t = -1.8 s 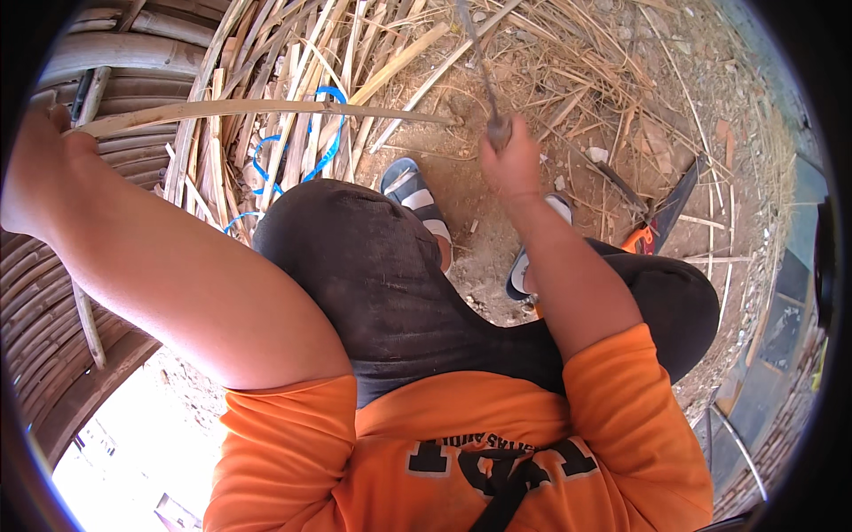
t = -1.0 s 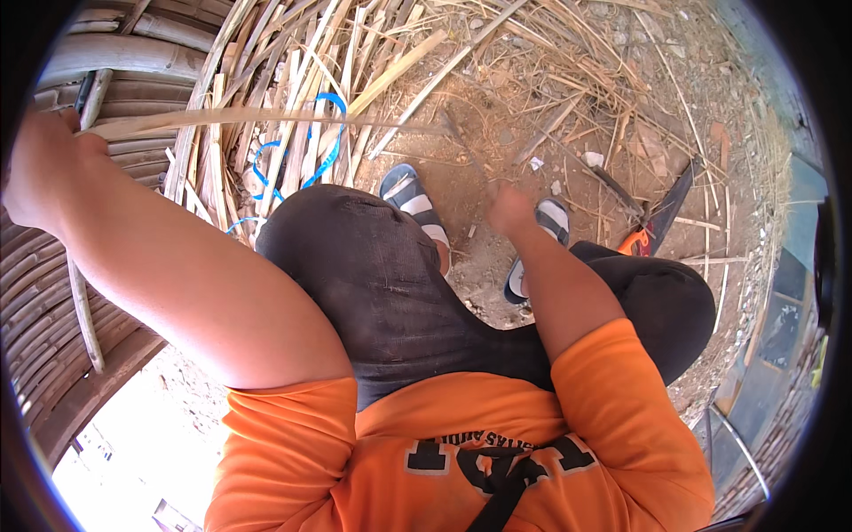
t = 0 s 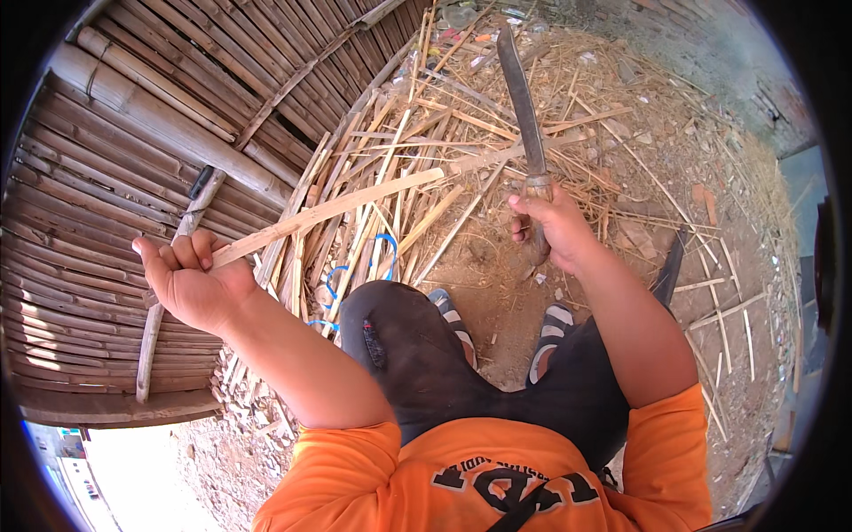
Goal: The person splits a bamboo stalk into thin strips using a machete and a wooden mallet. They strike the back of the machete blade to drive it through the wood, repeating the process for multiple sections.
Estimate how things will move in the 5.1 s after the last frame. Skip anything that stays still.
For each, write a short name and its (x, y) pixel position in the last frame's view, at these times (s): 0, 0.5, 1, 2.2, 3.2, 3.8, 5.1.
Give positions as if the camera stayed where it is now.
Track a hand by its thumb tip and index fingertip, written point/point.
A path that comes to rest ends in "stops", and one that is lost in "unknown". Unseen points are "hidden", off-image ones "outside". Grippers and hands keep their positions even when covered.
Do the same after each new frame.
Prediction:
machete: (527, 126) (610, 146) (658, 133) (478, 258) (460, 233) (496, 173) (518, 174)
thin pale bamboo strip: (366, 196) (418, 212) (546, 188) (442, 253) (435, 261) (444, 262) (448, 259)
left hand: (136, 241)/(161, 268) (128, 322)/(164, 282) (262, 282)/(207, 280) (369, 409)/(363, 424) (371, 406)/(365, 420) (362, 415)/(358, 424) (336, 422)/(334, 415)
right hand: (512, 199)/(516, 194) (563, 173)/(560, 172) (589, 166)/(594, 165) (563, 254)/(551, 240) (544, 253)/(537, 237) (561, 226)/(559, 209) (580, 225)/(576, 205)

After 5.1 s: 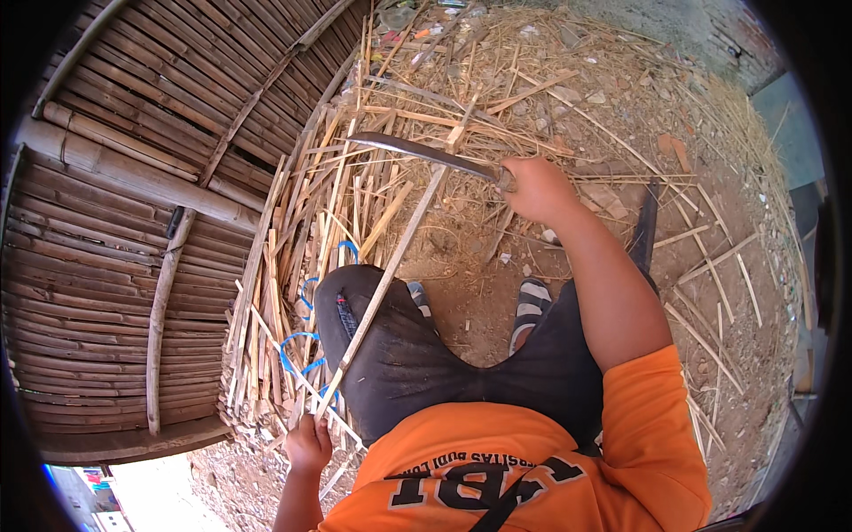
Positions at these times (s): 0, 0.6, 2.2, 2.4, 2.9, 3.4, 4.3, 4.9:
machete: (439, 157) (422, 185) (523, 88) (540, 77) (639, 101) (622, 98) (598, 86) (582, 82)
thin pale bamboo strip: (399, 253) (400, 253) (258, 255) hidden hidden hidden hidden hidden
wide bamboo strip with dark patch: (382, 226) (382, 226) (382, 226) (382, 226) (382, 226) (382, 226) (350, 245) (268, 193)
left hand: (317, 422)/(315, 416) (333, 422)/(325, 423) (258, 331)/(232, 323) (312, 324)/(293, 313) (346, 327)/(328, 315) (330, 323)/(312, 312) (337, 312)/(323, 304) (288, 300)/(285, 303)
right hand: (513, 194)/(506, 174) (509, 196)/(498, 176) (518, 152)/(539, 140) (538, 146)/(560, 139) (621, 128)/(625, 135) (607, 122)/(608, 127) (588, 125)/(593, 131) (568, 121)/(579, 130)

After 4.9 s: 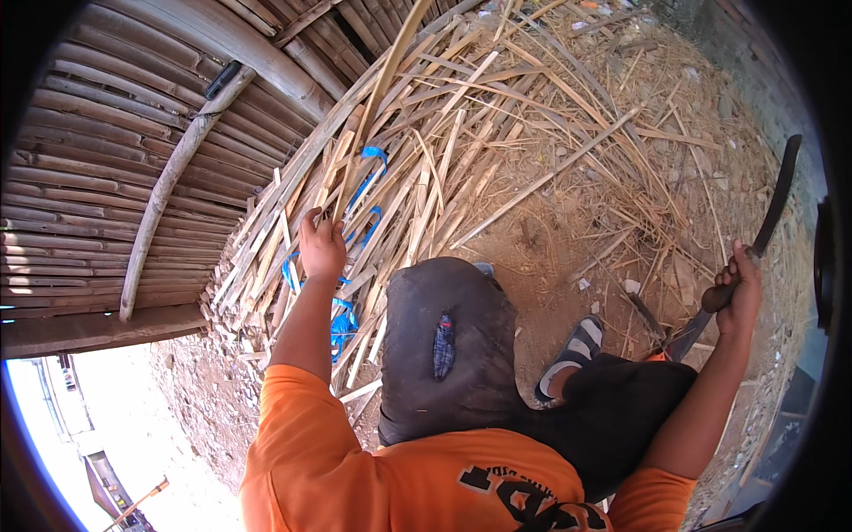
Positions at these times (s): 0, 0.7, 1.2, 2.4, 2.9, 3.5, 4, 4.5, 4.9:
machete: (769, 223) (780, 207) (797, 247) (772, 294) (738, 260) (671, 194) (505, 191) (516, 190) (534, 179)
wide bamboo strip with dark patch: (379, 90) outside (712, 187) (609, 184) (576, 169) (513, 158) (482, 155) (471, 145) (465, 147)
left hand: (339, 224)/(333, 226) (475, 165)/(459, 157) (594, 229)/(577, 213) (235, 207)/(371, 81) unknown
right hand: (738, 241)/(739, 253) (734, 246)/(730, 247) (760, 264)/(757, 248) (750, 265)/(749, 267) (717, 255)/(707, 258) (656, 239)/(658, 250) (528, 268)/(539, 251) (523, 270)/(534, 255) (522, 254)/(534, 245)

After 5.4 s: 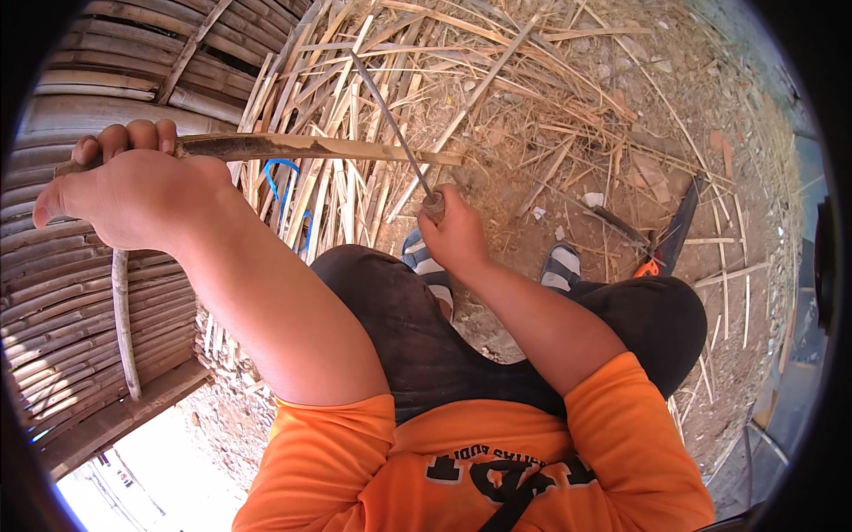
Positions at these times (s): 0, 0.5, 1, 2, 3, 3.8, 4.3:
machete: (399, 137) (402, 139) (440, 147) (457, 177) (371, 117) (449, 41) (611, 44)
wide bamboo strip with dark patch: (293, 146) (289, 151) (287, 147) (295, 135) (295, 133) (413, 130) (561, 58)
left hand: (45, 235)/(107, 143) (53, 231)/(110, 154) (50, 222)/(113, 143) (34, 221)/(106, 138) (16, 231)/(99, 161) unknown
right hand: (424, 216)/(435, 200) (426, 216)/(436, 203) (445, 214)/(456, 202) (461, 227)/(471, 214) (416, 198)/(421, 171) (478, 170)/(494, 149) (561, 118)/(571, 108)

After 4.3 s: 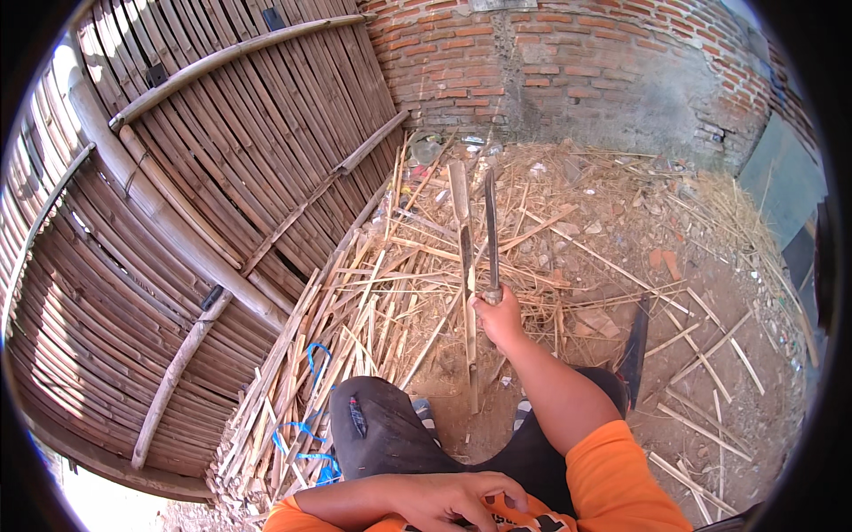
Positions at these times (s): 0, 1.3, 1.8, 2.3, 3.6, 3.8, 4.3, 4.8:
machete: (493, 246) (514, 242) (505, 247) (470, 258) (440, 364) (419, 318) (444, 290) (436, 368)
wide bamboo strip with dark patch: (467, 266) (485, 269) (472, 273) (441, 288) (374, 337) (361, 337) (386, 329) (371, 331)
left hand: outside outside outside/(149, 521) outside/(175, 481) (253, 277)/(307, 300) (217, 299)/(281, 314) (265, 285)/(330, 301) (256, 276)/(302, 287)
right hand: (472, 300)/(481, 293) (490, 299)/(501, 293) (479, 307)/(492, 301) (456, 325)/(467, 315) (462, 393)/(470, 382) (445, 372)/(456, 357) (453, 349)/(468, 335) (450, 397)/(455, 384)

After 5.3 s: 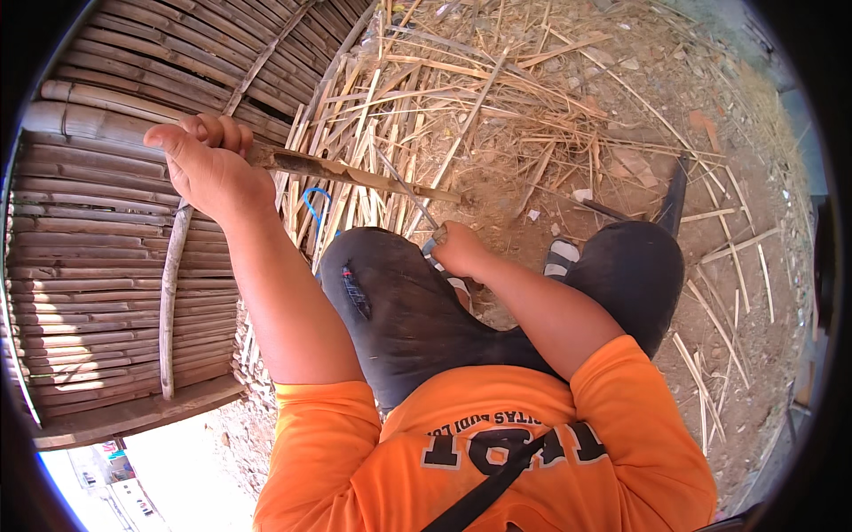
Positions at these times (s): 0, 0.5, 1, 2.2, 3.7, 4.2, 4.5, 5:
machete: (410, 194) (422, 195) (435, 202) (394, 186) (370, 184) (399, 186) (385, 188) (398, 195)
wide bamboo strip with dark patch: (326, 169) (333, 160) (337, 165) (335, 168) (336, 184) stops
left hand: (137, 137)/(205, 138) (138, 154)/(199, 143) (131, 147)/(192, 137) (133, 158)/(196, 147) (117, 250)/(174, 215) (117, 242)/(174, 207) (129, 230)/(175, 207) (127, 237)/(178, 216)
right hand: (433, 248)/(439, 233) (442, 244)/(448, 231) (448, 244)/(456, 235) (426, 239)/(433, 224) (422, 240)/(424, 221) (434, 246)/(437, 231) (432, 243)/(436, 229) (433, 250)/(435, 240)

